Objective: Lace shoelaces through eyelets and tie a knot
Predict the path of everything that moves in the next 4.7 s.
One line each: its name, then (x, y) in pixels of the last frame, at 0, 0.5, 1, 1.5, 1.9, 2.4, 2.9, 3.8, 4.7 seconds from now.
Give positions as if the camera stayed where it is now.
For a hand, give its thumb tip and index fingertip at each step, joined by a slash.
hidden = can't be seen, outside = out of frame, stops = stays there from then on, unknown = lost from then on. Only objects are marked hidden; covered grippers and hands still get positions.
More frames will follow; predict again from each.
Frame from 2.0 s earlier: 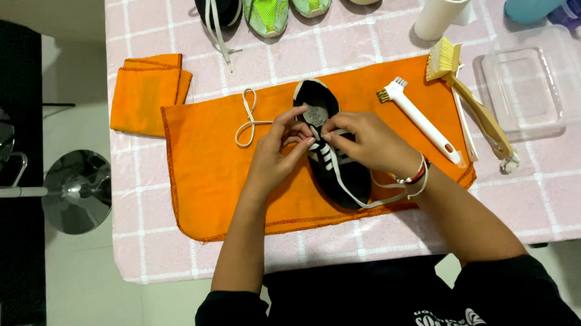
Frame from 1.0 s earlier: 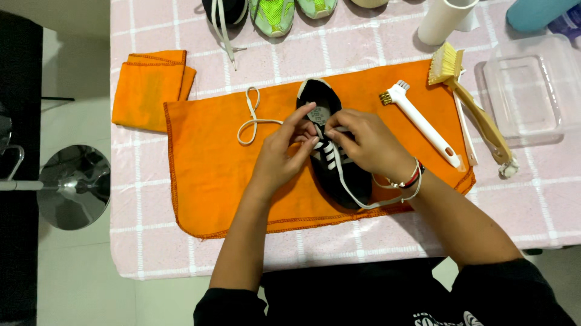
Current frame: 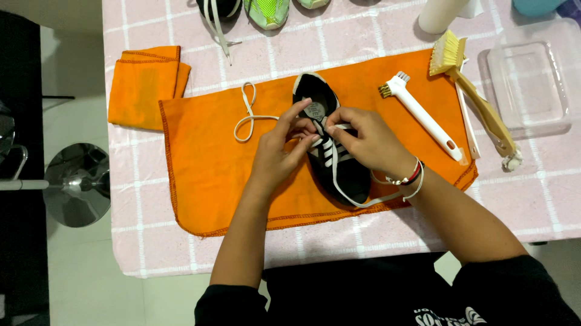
left hand: (317, 138)/(307, 98) (316, 135)/(305, 100) (310, 136)/(300, 99) (300, 136)/(288, 125) (308, 138)/(298, 118) (311, 136)/(300, 111) (312, 134)/(301, 120) (303, 130)/(302, 128) (178, 115)/(193, 125)
right hand: (330, 129)/(326, 129) (334, 123)/(329, 123) (327, 128)/(322, 120) (336, 133)/(331, 115) (316, 136)/(325, 132) (316, 127)/(324, 129) (318, 127)/(325, 126) (320, 128)/(324, 125) (322, 125)/(327, 122)

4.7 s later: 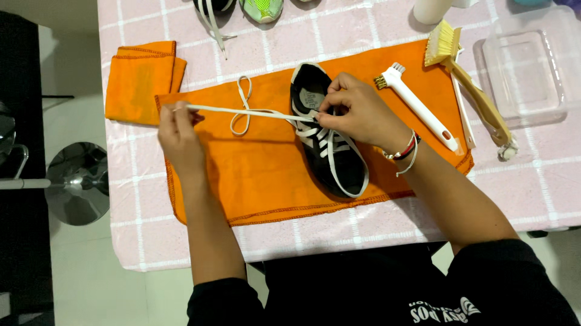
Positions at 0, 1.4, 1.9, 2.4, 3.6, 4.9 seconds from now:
white shoelace: (318, 129) (321, 134) (324, 135) (323, 133) (333, 132) (332, 130)
left hand: (173, 107)/(188, 116) (231, 94)/(228, 100) (307, 125)/(305, 121) (294, 114)/(295, 112) (311, 124)/(317, 110) (311, 112)/(310, 124)
right hand: (317, 115)/(322, 113) (328, 133)/(326, 126) (332, 125)/(325, 121) (333, 132)/(325, 124) (348, 132)/(338, 117) (337, 127)/(338, 117)

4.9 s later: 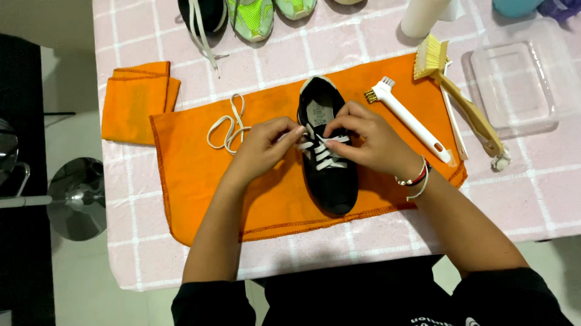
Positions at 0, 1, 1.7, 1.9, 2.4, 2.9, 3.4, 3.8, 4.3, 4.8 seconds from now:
white shoelace: (321, 148) (320, 151) (315, 147) (315, 147) (311, 148) (309, 147) (306, 150) (307, 156) (313, 146) (321, 143)
left hand: (300, 130)/(300, 142) (307, 140)/(303, 129) (299, 140)/(287, 135) (271, 144)/(276, 125) (260, 146)/(255, 142) (199, 165)/(203, 159) (102, 175)/(99, 168) (178, 121)/(169, 113) (287, 145)/(291, 134) (318, 156)/(315, 116)
right hand: (327, 144)/(327, 135) (323, 136)/(313, 127) (312, 137)/(314, 130) (314, 136)/(318, 132) (314, 138)/(314, 131) (314, 136)/(316, 128) (315, 140)/(315, 128) (318, 140)/(312, 122) (330, 123)/(323, 118) (350, 111)/(344, 99)

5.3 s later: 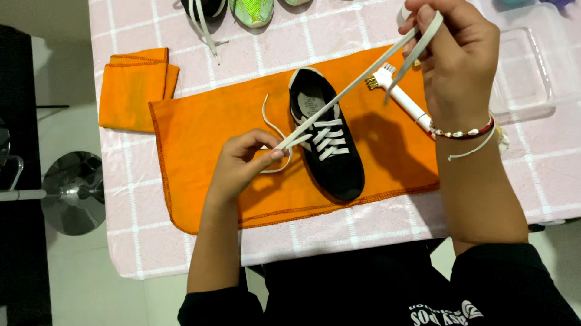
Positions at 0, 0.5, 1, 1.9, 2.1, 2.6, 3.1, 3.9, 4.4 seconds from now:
white shoelace: (321, 127) (323, 128) (334, 133) (327, 139) (328, 135) (327, 132) (324, 132) (329, 138) (329, 137)
left hand: (283, 153)/(282, 152) (300, 131)/(295, 105) (336, 120)/(339, 97) (328, 143)/(329, 121) (319, 142)/(324, 140) (315, 135)/(328, 130) (304, 137)/(310, 121) (338, 138)/(337, 109) (319, 120)/(327, 116)
right hand: (426, 9)/(411, 11) (385, 50)/(370, 42) (349, 87)/(341, 88) (321, 132)/(316, 120) (331, 120)/(328, 115) (337, 112)/(337, 111) (359, 91)/(358, 83) (334, 126)/(336, 115) (342, 107)/(335, 97)

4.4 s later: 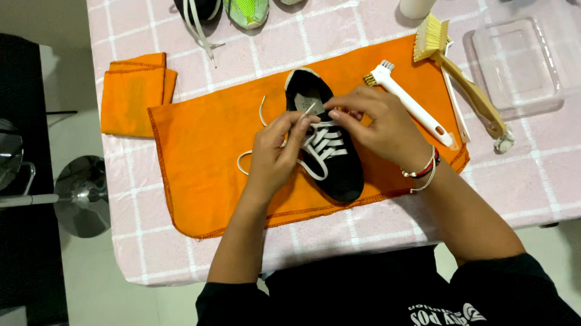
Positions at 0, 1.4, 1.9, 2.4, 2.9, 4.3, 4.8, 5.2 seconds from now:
black sneaker: (324, 137) (314, 138) (319, 140) (317, 137) (314, 140) (306, 141) stops
left hand: (310, 123)/(318, 119) (317, 126)/(321, 122) (317, 125)/(318, 122) (318, 126)/(315, 120) (314, 132)/(304, 133) (296, 129)/(297, 128) (296, 125)/(291, 141) (294, 124)/(292, 143)
right hand: (334, 108)/(327, 99) (322, 117)/(317, 106) (327, 121)/(324, 110) (342, 105)/(338, 101) (367, 77)/(369, 66) (331, 110)/(326, 101) (344, 92)/(344, 71) (361, 84)/(365, 76)

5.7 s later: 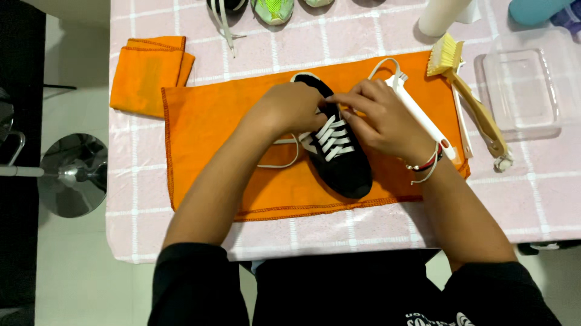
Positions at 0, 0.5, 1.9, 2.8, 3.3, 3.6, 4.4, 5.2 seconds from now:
black sneaker: (332, 138) (352, 140) (330, 141) (330, 141) (328, 128) stops
white shoelace: (332, 136) (333, 124) (331, 122) (344, 103) (336, 116) (332, 119) (335, 113) (328, 123)
left hand: (325, 111)/(321, 107) (328, 110)/(330, 108) (280, 118)/(288, 102) (365, 116)/(391, 89) (327, 122)/(331, 97) (324, 119)/(317, 105) (324, 109)/(328, 103) (309, 106)/(304, 103)
right hand: (344, 111)/(332, 98) (357, 108)/(346, 97) (367, 97)/(356, 90) (359, 111)/(347, 97) (385, 60)/(374, 56) (345, 112)/(364, 117) (361, 107)/(360, 95) (345, 114)/(341, 109)

